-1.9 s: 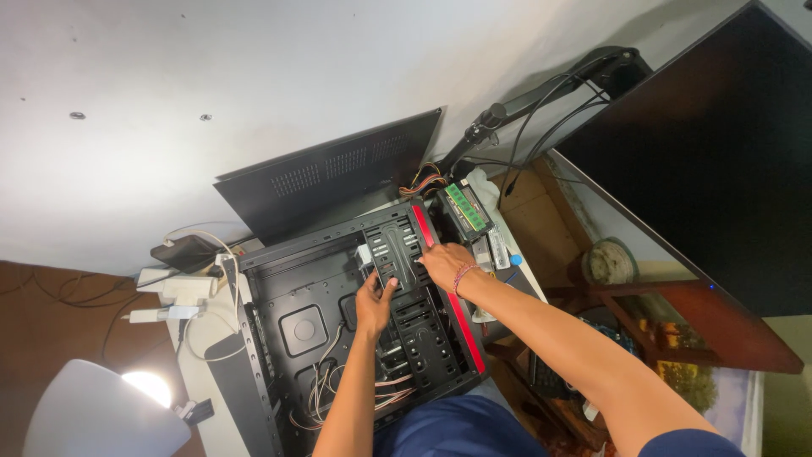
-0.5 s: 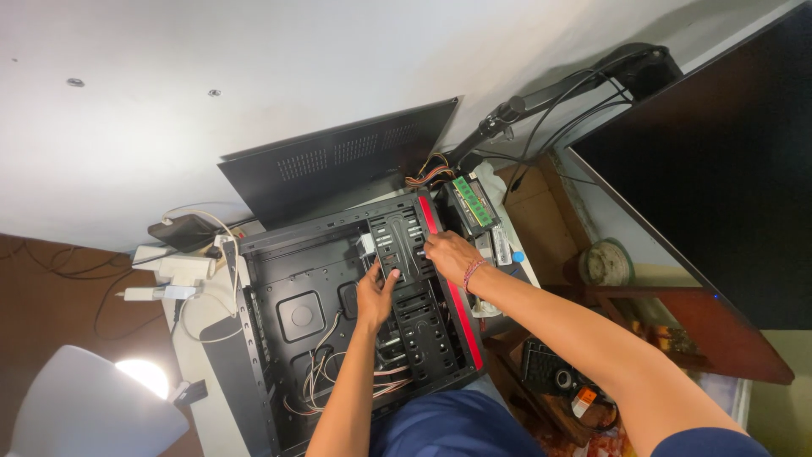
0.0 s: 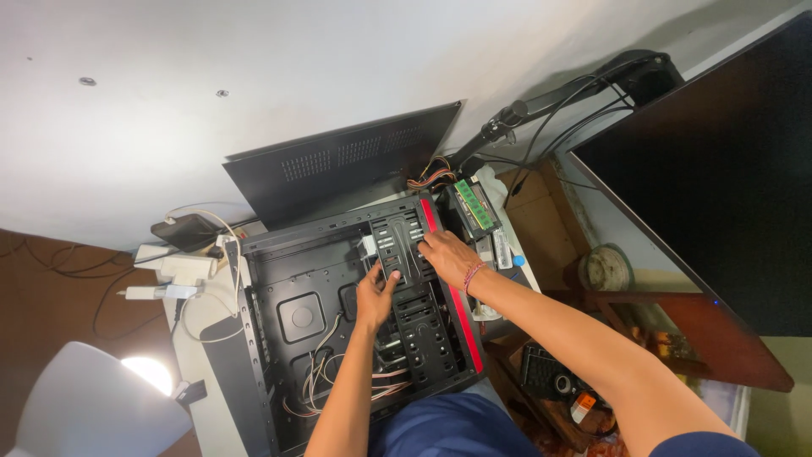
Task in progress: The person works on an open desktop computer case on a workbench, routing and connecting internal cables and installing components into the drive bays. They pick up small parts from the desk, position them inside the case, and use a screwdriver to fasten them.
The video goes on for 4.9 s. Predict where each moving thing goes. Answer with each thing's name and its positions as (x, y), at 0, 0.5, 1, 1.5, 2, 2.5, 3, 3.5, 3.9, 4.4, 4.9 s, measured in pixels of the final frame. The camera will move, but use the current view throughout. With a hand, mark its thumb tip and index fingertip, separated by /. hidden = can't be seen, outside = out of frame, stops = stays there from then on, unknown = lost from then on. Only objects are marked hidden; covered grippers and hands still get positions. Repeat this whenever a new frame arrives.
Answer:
small blue-handled screwdriver: hidden (423, 258) (421, 255) (424, 258) (417, 251) (422, 252) (422, 254) (427, 252) (419, 257) (432, 254) (445, 253)
left hand: (398, 272)/(390, 258) (383, 281)/(390, 266) stops
right hand: (434, 257)/(428, 253) (430, 258)/(435, 259) (435, 259)/(426, 256) (431, 259)/(434, 261) (431, 257)/(422, 249) (423, 253)/(428, 246) (425, 259)/(422, 249) (426, 256)/(433, 253) (436, 258)/(425, 257) (430, 256)/(438, 250) (453, 249)/(449, 250)

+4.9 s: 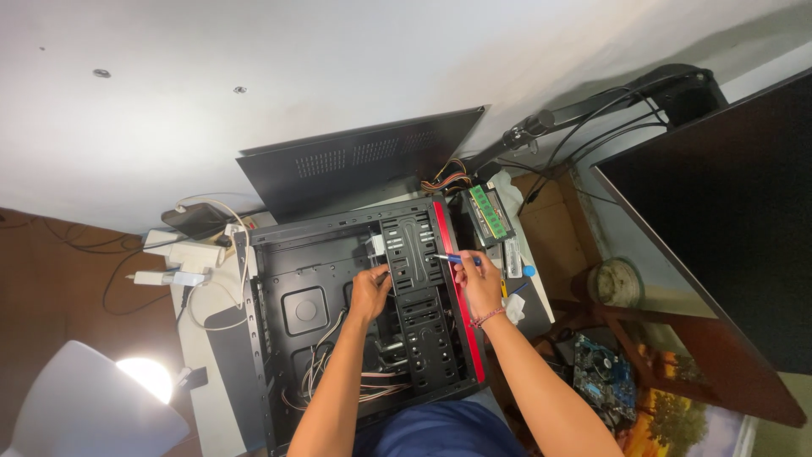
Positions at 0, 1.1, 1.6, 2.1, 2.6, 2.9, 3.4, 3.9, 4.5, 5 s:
small blue-handled screwdriver: (454, 259) (451, 260) (449, 260) (440, 258) (434, 256) (433, 257) (431, 254) (431, 301) (415, 300) (445, 276)
right hand: (462, 256)/(458, 256) (445, 260)/(447, 254) (444, 261)/(446, 255) (440, 260)/(442, 256) (435, 255)/(450, 255) (437, 258)/(443, 254) (445, 259)/(432, 252) (438, 265)/(439, 258) (403, 309)/(421, 309) (437, 276)/(445, 273)

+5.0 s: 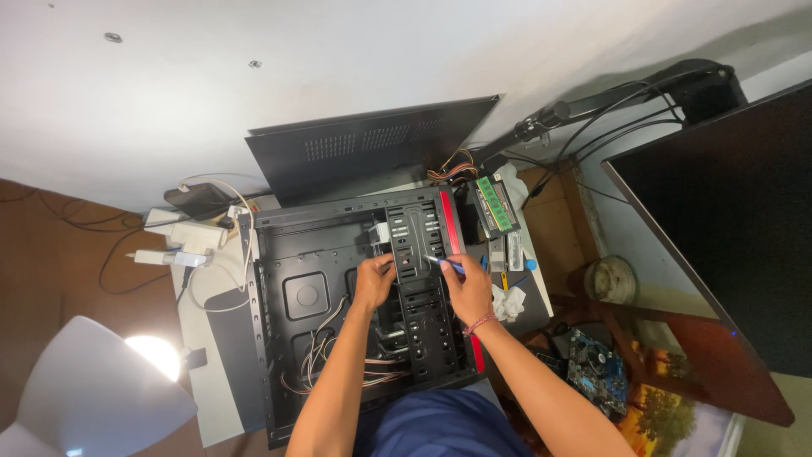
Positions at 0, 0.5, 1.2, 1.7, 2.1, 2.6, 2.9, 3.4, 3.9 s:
small blue-handled screwdriver: (449, 264) (455, 253) (454, 251) (452, 251) (451, 254) (445, 250) (448, 246) stops
right hand: (442, 264)/(450, 261) (452, 255)/(457, 248) (451, 253)/(454, 247) (449, 254)/(453, 247) (449, 258)/(450, 249) (452, 249)/(455, 251) (448, 248)/(449, 238) (440, 245)/(446, 237) (448, 246)/(447, 234)

